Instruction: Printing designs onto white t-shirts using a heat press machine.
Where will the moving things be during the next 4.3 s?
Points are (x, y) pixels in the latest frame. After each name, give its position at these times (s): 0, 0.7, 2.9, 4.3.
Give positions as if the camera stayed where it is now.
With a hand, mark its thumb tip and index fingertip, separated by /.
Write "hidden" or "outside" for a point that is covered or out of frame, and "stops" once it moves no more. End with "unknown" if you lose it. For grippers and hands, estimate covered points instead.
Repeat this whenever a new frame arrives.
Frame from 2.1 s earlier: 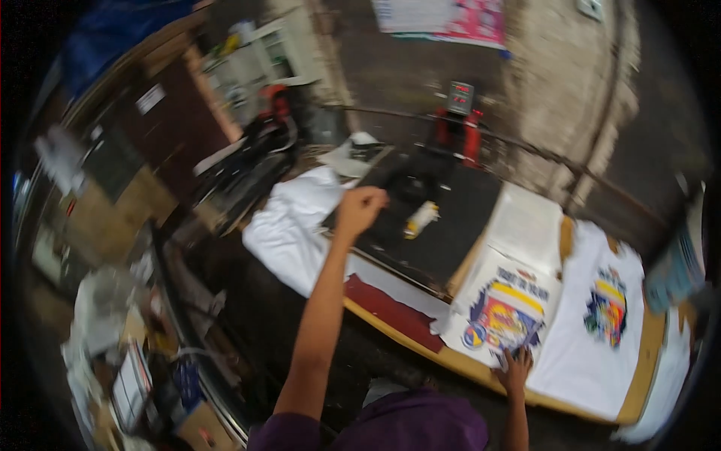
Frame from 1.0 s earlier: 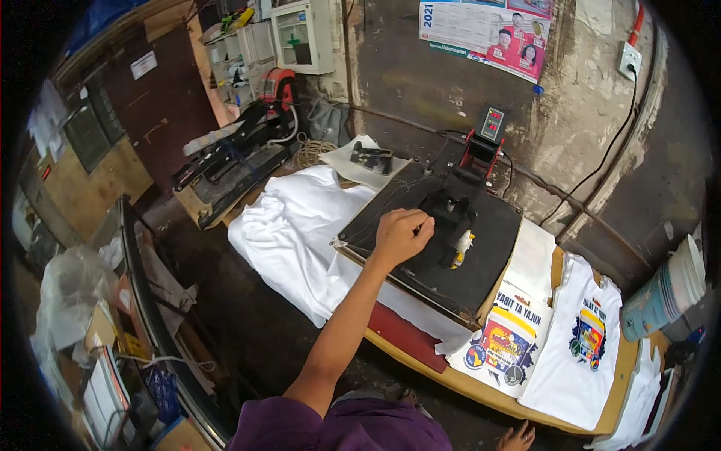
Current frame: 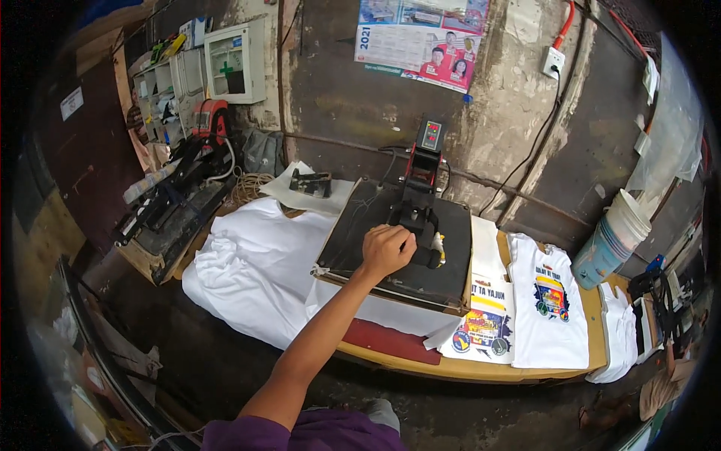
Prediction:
black heat press lid with lever handle: (400, 239) (413, 239) (412, 241) (417, 235)
left hand: (411, 236)/(402, 243) (402, 231)/(397, 237) (402, 231)/(394, 236) (381, 220)/(374, 224)

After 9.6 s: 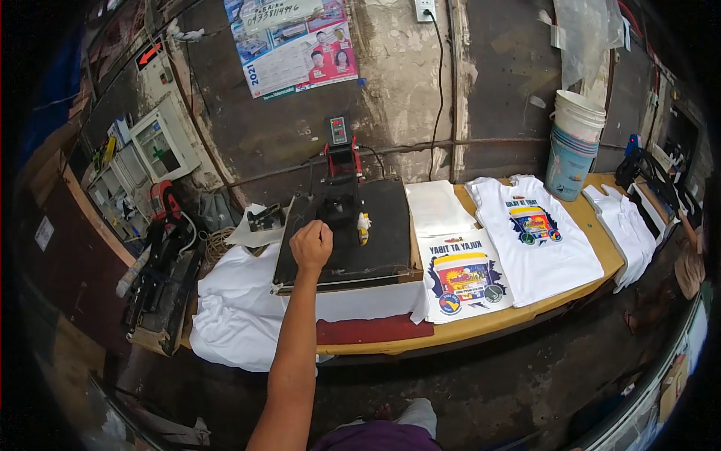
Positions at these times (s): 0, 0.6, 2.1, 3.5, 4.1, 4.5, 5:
right hand: outside outside (579, 445)/(586, 448) (581, 441)/(589, 442) stops

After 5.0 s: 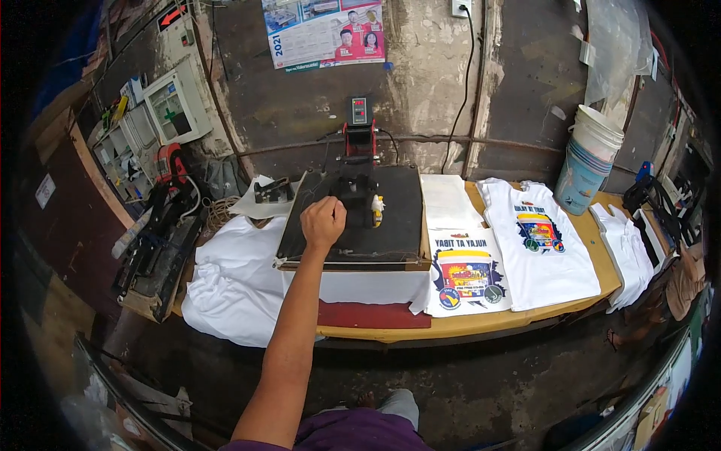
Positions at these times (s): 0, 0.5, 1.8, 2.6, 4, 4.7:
right hand: outside outside outside outside outside (562, 438)/(575, 441)

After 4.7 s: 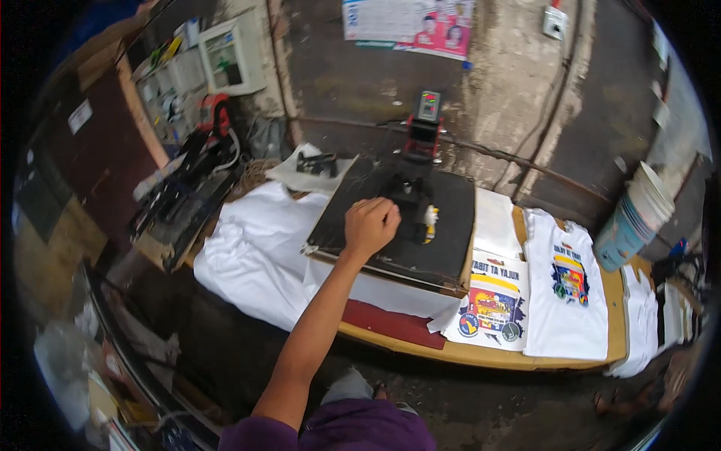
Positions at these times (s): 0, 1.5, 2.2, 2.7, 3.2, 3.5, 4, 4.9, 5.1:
black heat press lid with lever handle: (398, 221) (419, 215) (432, 214) (432, 220) (408, 220) (406, 223) (406, 218) (408, 205) (420, 202)
left hand: (394, 208)/(388, 214) (268, 280)/(264, 266) (267, 281)/(265, 265) (268, 280)/(264, 263) (263, 282)/(263, 267) (271, 259)/(271, 244) (412, 258)/(423, 229) (329, 94)/(335, 67) (280, 156)/(282, 144)
right hand: outside (430, 215)/(443, 217) (448, 217)/(458, 220) (448, 216)/(457, 218) (414, 216)/(421, 230) (380, 224)/(405, 232) (393, 254)/(400, 245) (432, 63)/(430, 43) (431, 27)/(432, 4)

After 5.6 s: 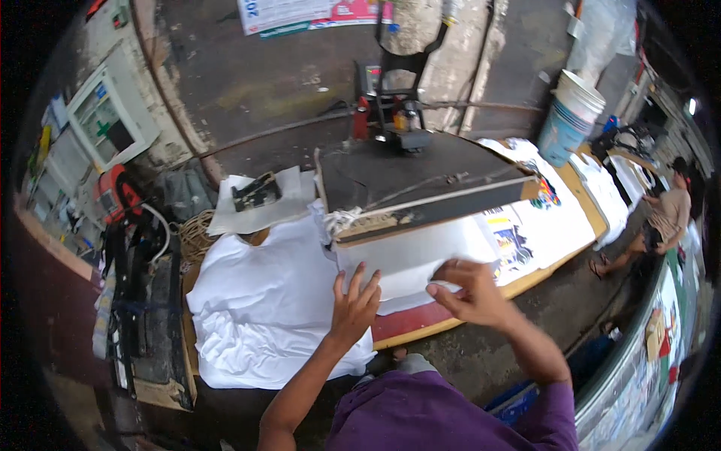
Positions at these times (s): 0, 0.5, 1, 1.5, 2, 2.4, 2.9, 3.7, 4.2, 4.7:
white transfer paper sheet: (417, 257) (508, 255) (542, 202) (474, 151) (454, 169) (466, 168) (466, 168) (466, 168) (466, 168) hidden
white t-shirt with colorful print: (411, 295) (411, 295) (411, 295) (411, 295) (411, 295) (411, 295) (402, 263) (600, 257) (627, 225) (603, 184)
left hand: (378, 298)/(378, 287) (452, 341)/(456, 331) (507, 287)/(510, 279) (466, 305)/(468, 298) (468, 307)/(466, 303) (425, 327)/(422, 318) (306, 308)/(315, 300) (518, 282)/(504, 261) (554, 214)/(542, 209) (541, 161)/(529, 146)
right hand: (433, 285)/(434, 278) (563, 254)/(562, 254) (527, 170)/(526, 170) (482, 188)/(484, 183) (448, 202)/(447, 203) (439, 196)/(439, 207) (478, 253)/(466, 259) (643, 233)/(635, 225) (652, 212)/(648, 211) (626, 163)/(623, 153)

